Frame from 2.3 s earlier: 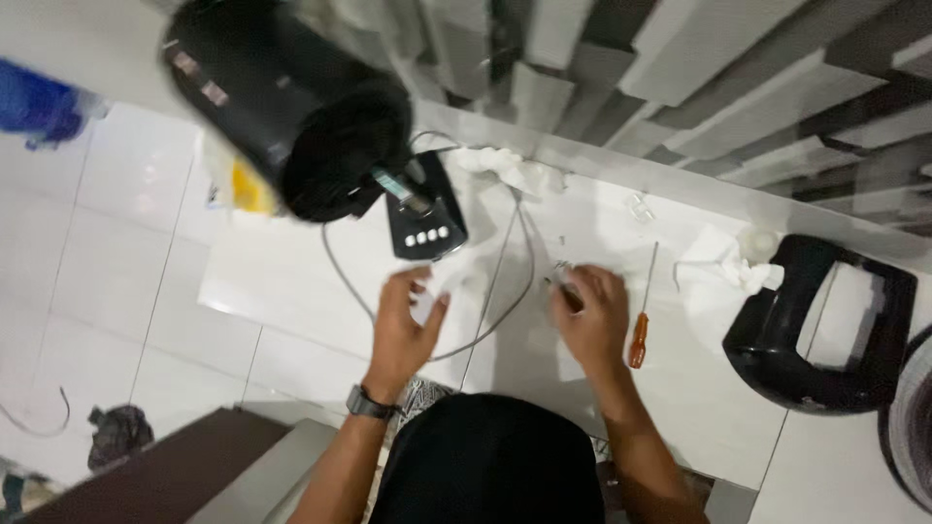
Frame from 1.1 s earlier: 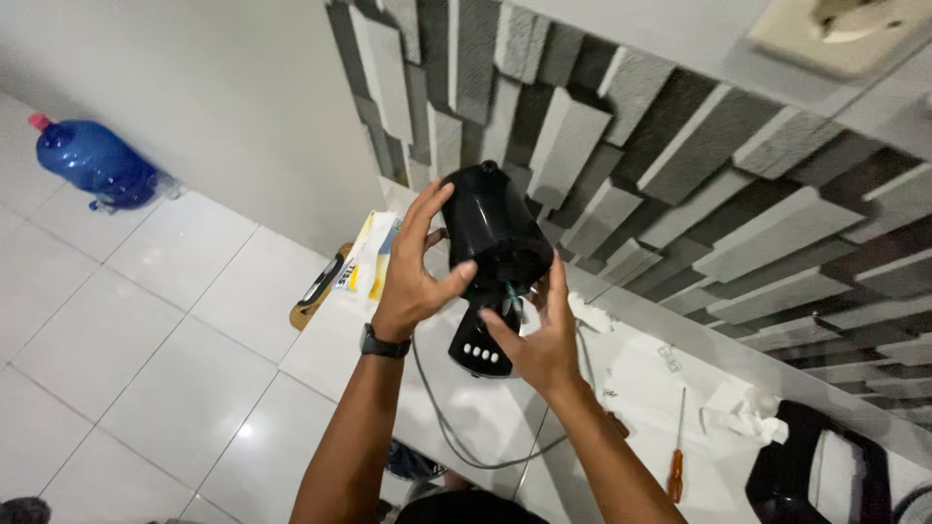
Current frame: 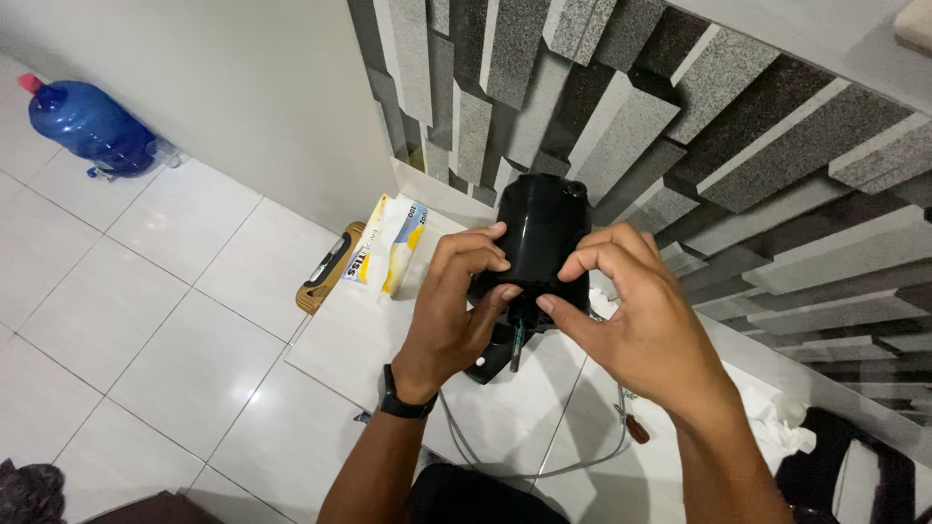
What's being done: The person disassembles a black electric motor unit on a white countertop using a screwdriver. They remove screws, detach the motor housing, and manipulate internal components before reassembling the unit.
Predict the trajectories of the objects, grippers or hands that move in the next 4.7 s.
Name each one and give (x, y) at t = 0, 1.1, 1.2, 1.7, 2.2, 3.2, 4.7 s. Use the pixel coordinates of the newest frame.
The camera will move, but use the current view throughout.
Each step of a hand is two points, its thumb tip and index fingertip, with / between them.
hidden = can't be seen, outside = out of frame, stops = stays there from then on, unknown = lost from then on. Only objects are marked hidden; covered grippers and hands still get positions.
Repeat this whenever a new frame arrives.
black fan motor unit with stand: (539, 255) (542, 266) stops
left hand: (517, 285)/(500, 263) (521, 295)/(528, 273) (523, 304)/(530, 273) (533, 317)/(533, 281) (532, 312)/(533, 285) (538, 319)/(540, 292) (533, 327)/(532, 310)
right hand: (542, 311)/(564, 283) (558, 307)/(563, 279) (559, 309)/(565, 279) (563, 306)/(576, 300) (559, 329)/(572, 304) (557, 337)/(574, 304) (562, 350)/(569, 315)

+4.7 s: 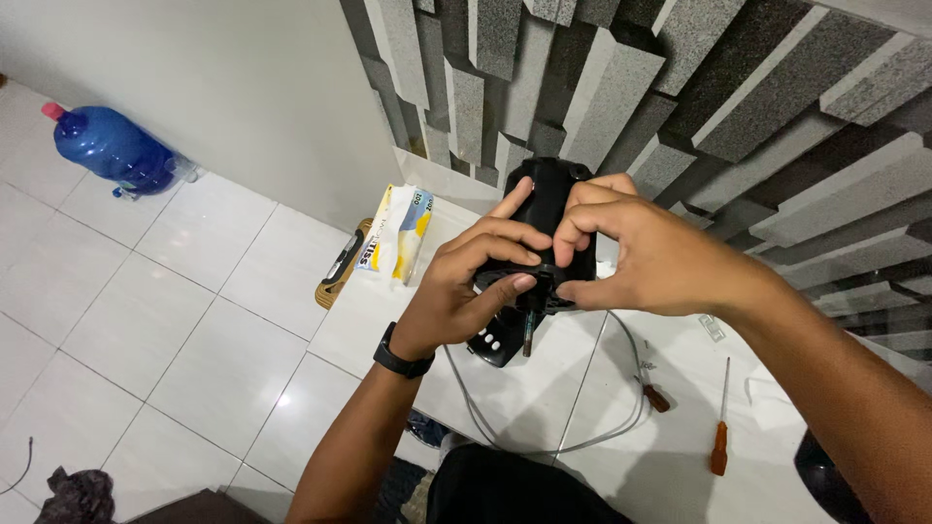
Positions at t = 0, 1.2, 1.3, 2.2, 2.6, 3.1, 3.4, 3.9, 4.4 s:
black fan motor unit with stand: (548, 230) (561, 208) (561, 206) (521, 240) (519, 241) (521, 245) (523, 244) (530, 253) (543, 220)
left hand: (534, 284)/(531, 267) (517, 258)/(501, 234) (518, 253)/(506, 232) (520, 252)/(496, 230) (532, 249)/(509, 230) (539, 250)/(513, 231) (535, 253)/(512, 235) (546, 262)/(521, 242) (521, 258)/(501, 236)
right hand: (564, 305)/(568, 270) (601, 254)/(612, 137) (605, 251)/(617, 135) (543, 255)/(526, 216) (556, 245)/(541, 212) (545, 261)/(540, 219) (550, 261)/(549, 225) (549, 278)/(541, 244) (530, 256)/(531, 212)

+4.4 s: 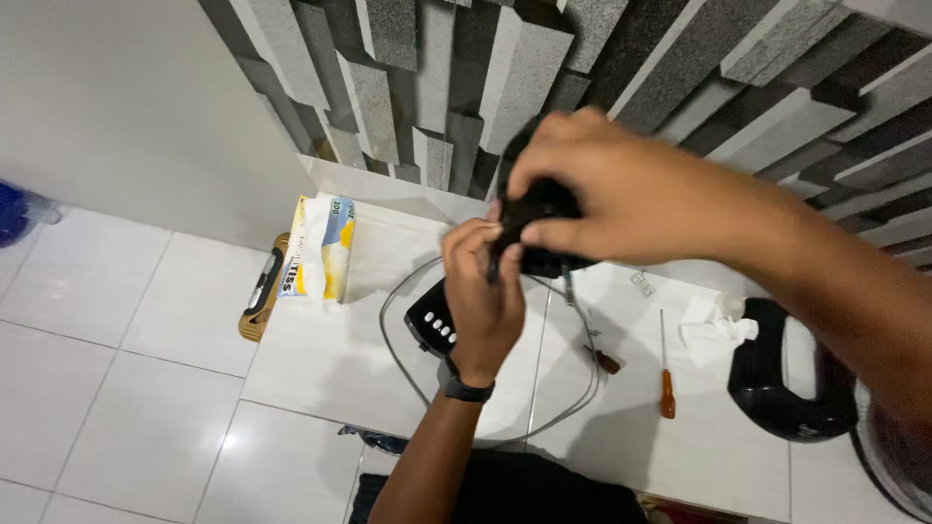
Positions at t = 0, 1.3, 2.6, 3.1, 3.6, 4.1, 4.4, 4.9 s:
black fan motor unit with stand: (536, 207) (544, 194) (539, 194) (539, 213) (537, 207) (528, 210) (524, 199) (489, 192)
left hand: (514, 248)/(494, 230) (529, 219)/(533, 192) (533, 222)/(531, 199) (519, 231)/(533, 199) (508, 229)/(519, 205) (505, 246)/(516, 222) (496, 243)/(503, 220) (533, 331)/(509, 196)
right hand: (535, 246)/(526, 200) (553, 245)/(574, 205) (556, 251)/(565, 211) (546, 257)/(562, 217) (544, 265)/(560, 214) (535, 263)/(560, 232) (536, 281)/(565, 188) (460, 254)/(466, 217)

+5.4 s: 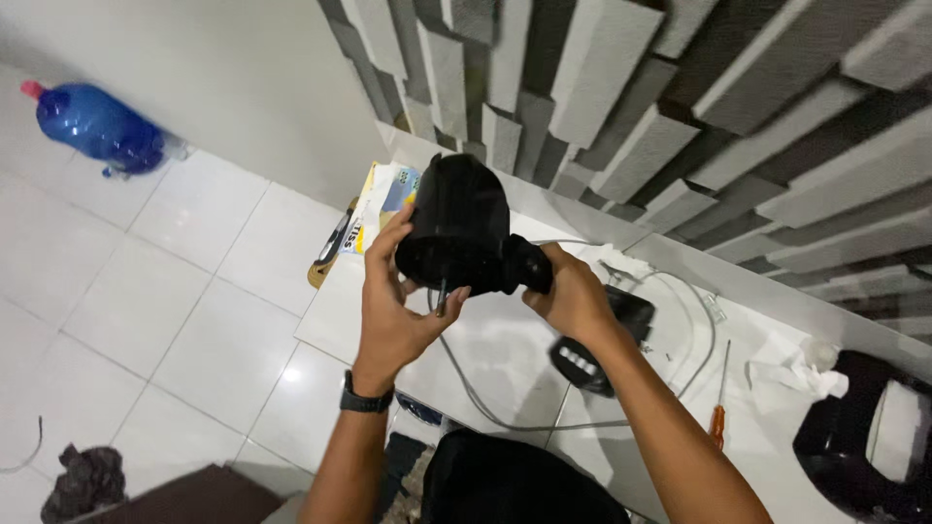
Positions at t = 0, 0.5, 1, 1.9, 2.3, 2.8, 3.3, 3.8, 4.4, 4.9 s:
black fan motor unit with stand: (473, 240) (451, 297) (448, 315) (430, 302) (427, 305) (422, 303) (430, 302) (424, 303) (459, 297) (460, 276)
left hand: (469, 289)/(412, 221) (435, 342)/(379, 313) (438, 361)/(389, 338) (443, 354)/(393, 337) (442, 355)/(391, 338) (446, 350)/(395, 339) (451, 349)/(400, 341) (448, 346)/(403, 341) (453, 332)/(401, 321) (437, 328)/(416, 313)
right hand: (528, 298)/(534, 259) (522, 320)/(517, 284) (511, 330)/(503, 294) (433, 342)/(441, 320) (436, 346)/(442, 321) (435, 342)/(432, 311) (425, 338)/(413, 326) (431, 344)/(421, 323) (518, 317)/(495, 279) (515, 310)/(506, 282)

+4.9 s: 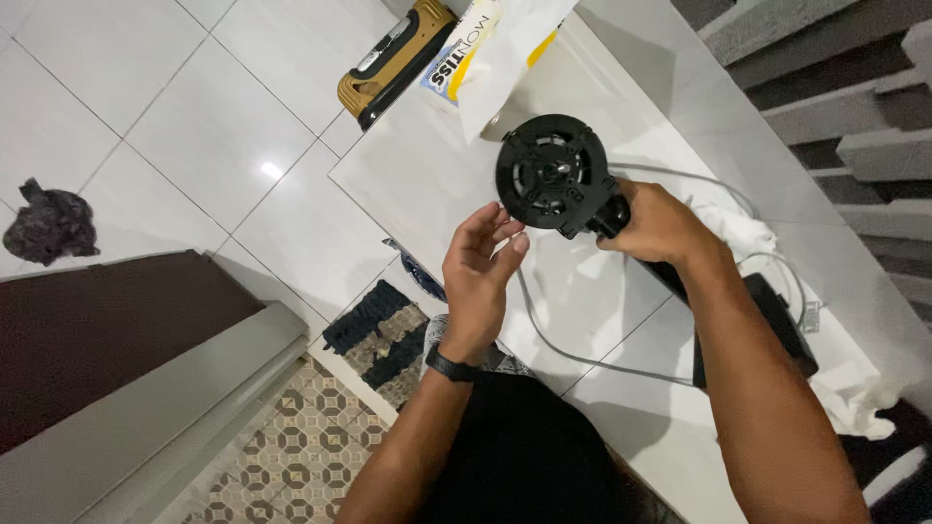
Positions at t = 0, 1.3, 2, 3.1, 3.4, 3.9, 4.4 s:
black fan motor unit with stand: (565, 182) (599, 173) (607, 163) (573, 176) (579, 169) (587, 175) (595, 191)
left hand: (522, 243)/(499, 209) (582, 194)/(580, 135) (595, 179)/(586, 130) (585, 168)/(574, 122) (590, 158)/(562, 122) (594, 179)/(570, 117) (584, 201)/(555, 136)
right hand: (606, 246)/(605, 204) (592, 201)/(624, 148) (603, 188)/(635, 147) (605, 174)/(606, 162) (601, 158)/(612, 175) (607, 182)/(614, 194) (597, 197)/(618, 229)

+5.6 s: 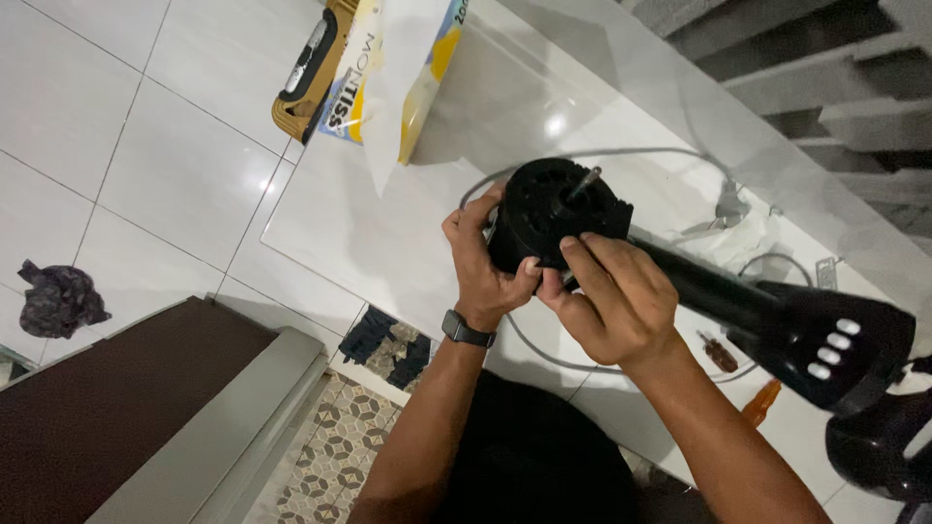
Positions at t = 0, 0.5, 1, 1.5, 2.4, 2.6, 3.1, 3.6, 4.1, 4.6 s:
black fan motor unit with stand: (561, 221) (557, 226) (551, 234) (557, 234) (568, 239) (567, 237) (573, 240) (552, 241) (548, 245) (557, 253)
left hand: (547, 256)/(498, 191) (536, 269)/(492, 206) (534, 278)/(493, 201) (539, 280)/(498, 197) (552, 284)/(511, 209) (555, 288)/(505, 214) (565, 295)/(509, 218) (553, 277)/(493, 231) (560, 271)/(499, 221) (559, 286)/(500, 228)
right hand: (541, 263)/(586, 291) (553, 285)/(575, 284) (557, 314)/(560, 274) (540, 291)/(590, 208) (560, 288)/(606, 218) (565, 285)/(608, 217) (570, 292)/(603, 228) (559, 274)/(580, 241) (558, 259)/(579, 235) (567, 293)/(591, 189)

